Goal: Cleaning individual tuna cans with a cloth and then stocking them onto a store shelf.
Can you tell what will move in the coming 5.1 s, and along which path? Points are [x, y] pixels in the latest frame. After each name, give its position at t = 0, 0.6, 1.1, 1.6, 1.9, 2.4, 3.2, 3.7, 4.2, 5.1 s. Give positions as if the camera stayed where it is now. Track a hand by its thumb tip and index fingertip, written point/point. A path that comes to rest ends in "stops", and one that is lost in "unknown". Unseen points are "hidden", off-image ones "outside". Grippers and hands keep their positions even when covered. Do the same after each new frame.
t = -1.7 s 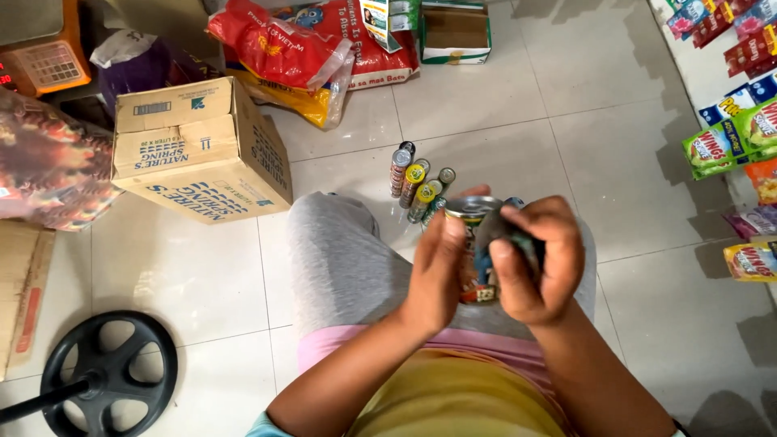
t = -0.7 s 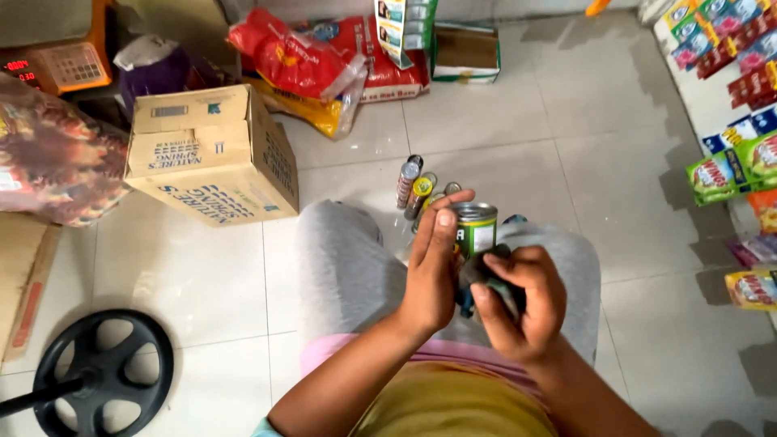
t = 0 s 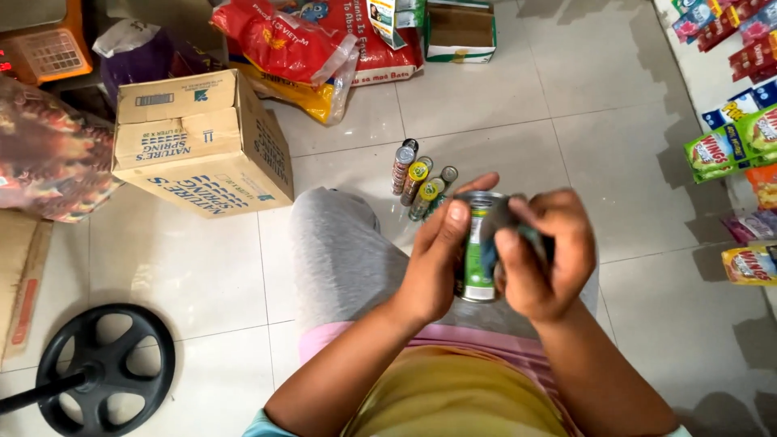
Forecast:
green Fresca tuna can: [478, 246] [475, 255] [484, 254] [478, 248] [465, 226] [474, 240] [457, 231] [475, 259] [481, 259] [476, 263]
grey and blue cloth: [510, 233] [506, 230] [513, 233] [508, 245] [477, 270] [500, 240] [467, 284] [506, 245] [516, 269] [506, 266]
left hand: [454, 201]/[488, 175] [465, 218]/[484, 195] [462, 208]/[497, 196] [468, 215]/[480, 195] [436, 196]/[472, 187] [466, 212]/[492, 202] [421, 198]/[453, 182] [455, 221]/[493, 207] [450, 208]/[505, 211] [449, 212]/[497, 229]
right hand: [506, 234]/[524, 211] [508, 227]/[524, 208] [514, 229]/[528, 209] [506, 244]/[523, 225] [469, 275]/[484, 256] [494, 242]/[512, 224] [457, 293]/[466, 270] [505, 243]/[522, 223] [511, 263]/[529, 245] [503, 269]/[519, 246]

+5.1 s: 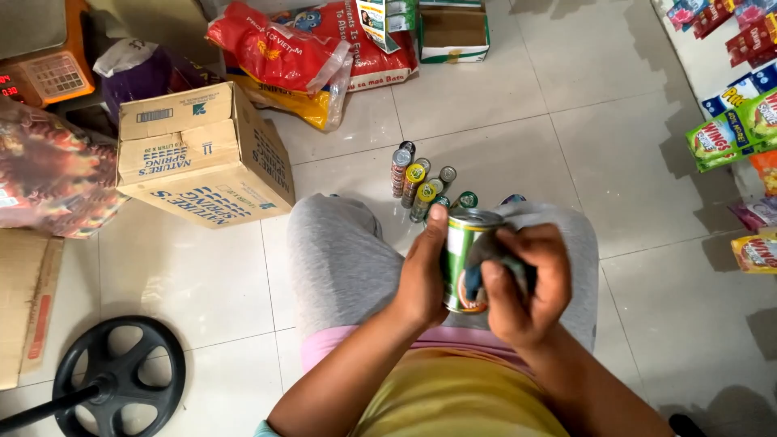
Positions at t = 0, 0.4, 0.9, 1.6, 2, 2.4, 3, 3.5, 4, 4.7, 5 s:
green Fresca tuna can: [467, 260] [473, 262] [446, 251] [440, 262] [436, 247] [441, 244] [451, 242] [454, 250] [452, 249] [452, 254] [446, 242]
grey and blue cloth: [495, 261] [505, 274] [565, 223] [485, 244] [494, 272] [493, 286] [510, 233] [506, 251] [508, 285] [509, 251] [502, 277]
left hand: [438, 210]/[487, 224] [431, 205]/[475, 220] [464, 273]/[434, 211] [465, 268]/[443, 224] [450, 245]/[438, 213] [446, 237]/[447, 206] [446, 234]/[458, 205] [470, 256]/[468, 213] [463, 246]/[464, 210] [470, 256]/[463, 216] [462, 242]/[452, 205]
right hand: [493, 264]/[508, 240] [503, 276]/[518, 248] [571, 234]/[567, 193] [480, 255]/[479, 243] [476, 269]/[480, 252] [466, 280]/[471, 265] [485, 225]/[492, 206] [481, 243]/[493, 224] [483, 278]/[492, 261] [479, 234]/[490, 216] [475, 267]/[477, 249]

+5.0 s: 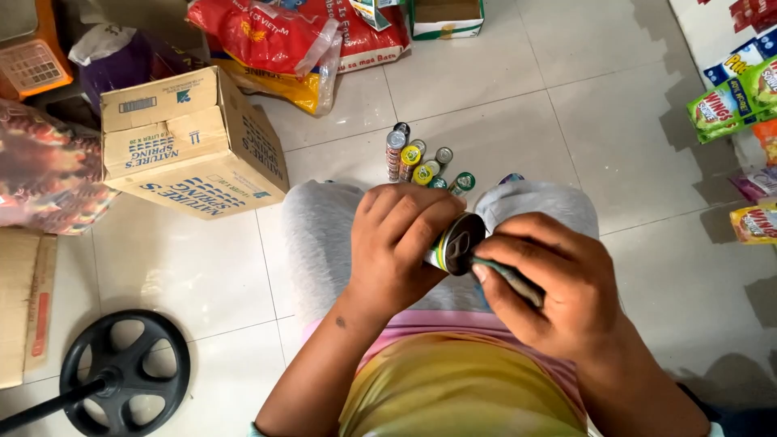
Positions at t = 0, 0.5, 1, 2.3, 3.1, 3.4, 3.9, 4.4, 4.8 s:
green Fresca tuna can: [450, 243] [461, 255] [453, 245] [452, 213] outside outside outside outside outside
grey and blue cloth: [510, 279] [513, 254] [531, 296] [456, 270] [712, 10] outside outside outside outside
left hand: [467, 241]/[457, 206] [474, 257]/[479, 214] [481, 249]/[467, 211] [413, 172]/[456, 187] outside outside unknown
right hand: [482, 269]/[484, 251] [486, 233]/[493, 216] [514, 295]/[504, 275] [451, 274]/[453, 272] [685, 18]/outside outside outside outside outside

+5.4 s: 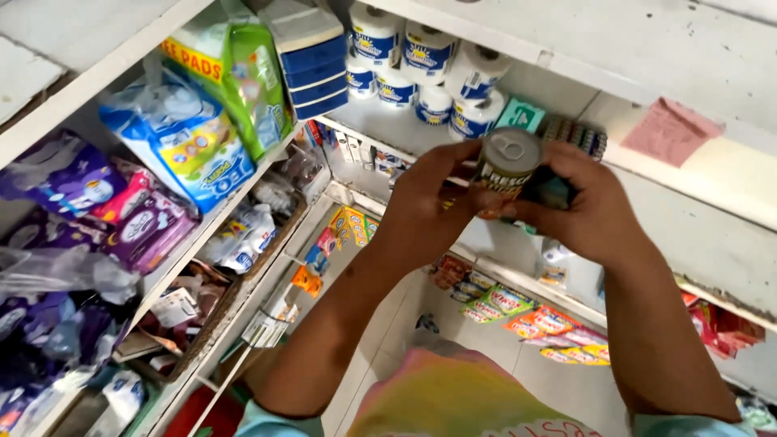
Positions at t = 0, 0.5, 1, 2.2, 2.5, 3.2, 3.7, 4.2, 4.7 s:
green Fresca tuna can: [503, 174] outside outside outside outside outside outside outside outside
grey and blue cloth: [549, 192] outside outside outside outside outside outside outside outside
left hand: [486, 197]/[476, 145] outside [460, 13]/outside [476, 9]/outside [484, 7]/outside [499, 23]/[482, 10] [491, 27]/[476, 9] [492, 25]/[476, 7] [488, 13]/outside
right hand: [512, 215]/[516, 168] [496, 16]/outside outside outside outside outside outside outside outside

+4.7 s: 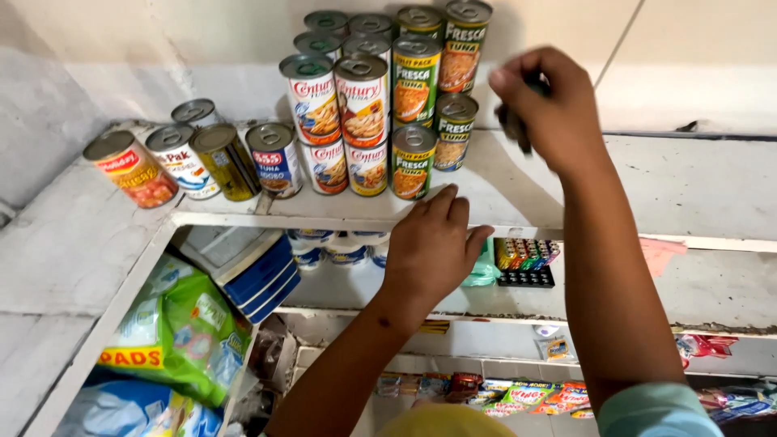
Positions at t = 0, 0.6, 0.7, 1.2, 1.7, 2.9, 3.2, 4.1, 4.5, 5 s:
grey and blue cloth: [520, 112] [467, 391] [457, 413] outside outside outside outside outside outside outside
left hand: [487, 230]/[458, 210] [446, 432]/[434, 380] outside/[437, 395] outside outside outside outside outside outside outside
right hand: [495, 77]/[505, 82] [468, 368]/[461, 360] [453, 389]/[452, 382] outside outside outside outside outside outside outside

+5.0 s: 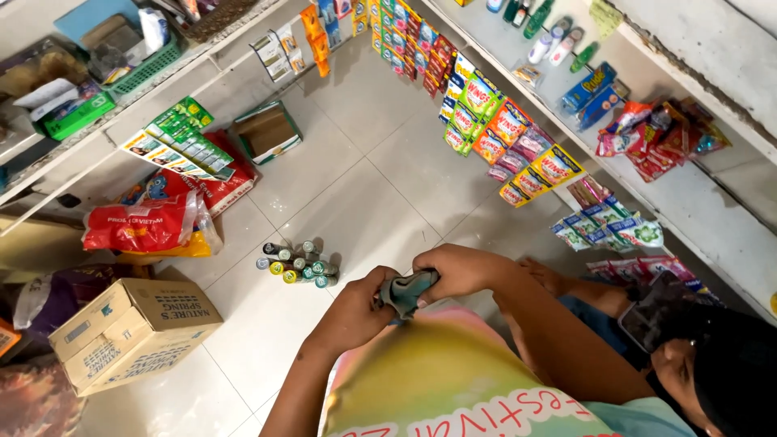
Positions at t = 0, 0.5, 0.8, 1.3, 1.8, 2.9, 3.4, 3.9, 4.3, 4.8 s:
grey and blue cloth: [408, 291] [361, 249] [347, 239] [335, 201] [313, 199] [211, 216] [216, 213] [185, 194] [169, 185] [216, 179]
left hand: [389, 310]/[397, 279] [343, 247]/[342, 232] [329, 238]/[330, 235] [323, 193]/[312, 185] [301, 197]/[282, 183] [207, 204]/[206, 201] [207, 212]/[211, 202] [175, 201]/[175, 181] [164, 195]/[148, 186] [196, 181]/[192, 161]
right hand: [425, 307]/[426, 283] [382, 229]/[384, 222] [352, 230]/[345, 210] [340, 171]/[343, 182] [326, 190]/[317, 191] [194, 199]/[196, 184] [218, 198]/[219, 190] [191, 184]/[187, 177] [187, 176]/[181, 170] [228, 186]/[228, 177]

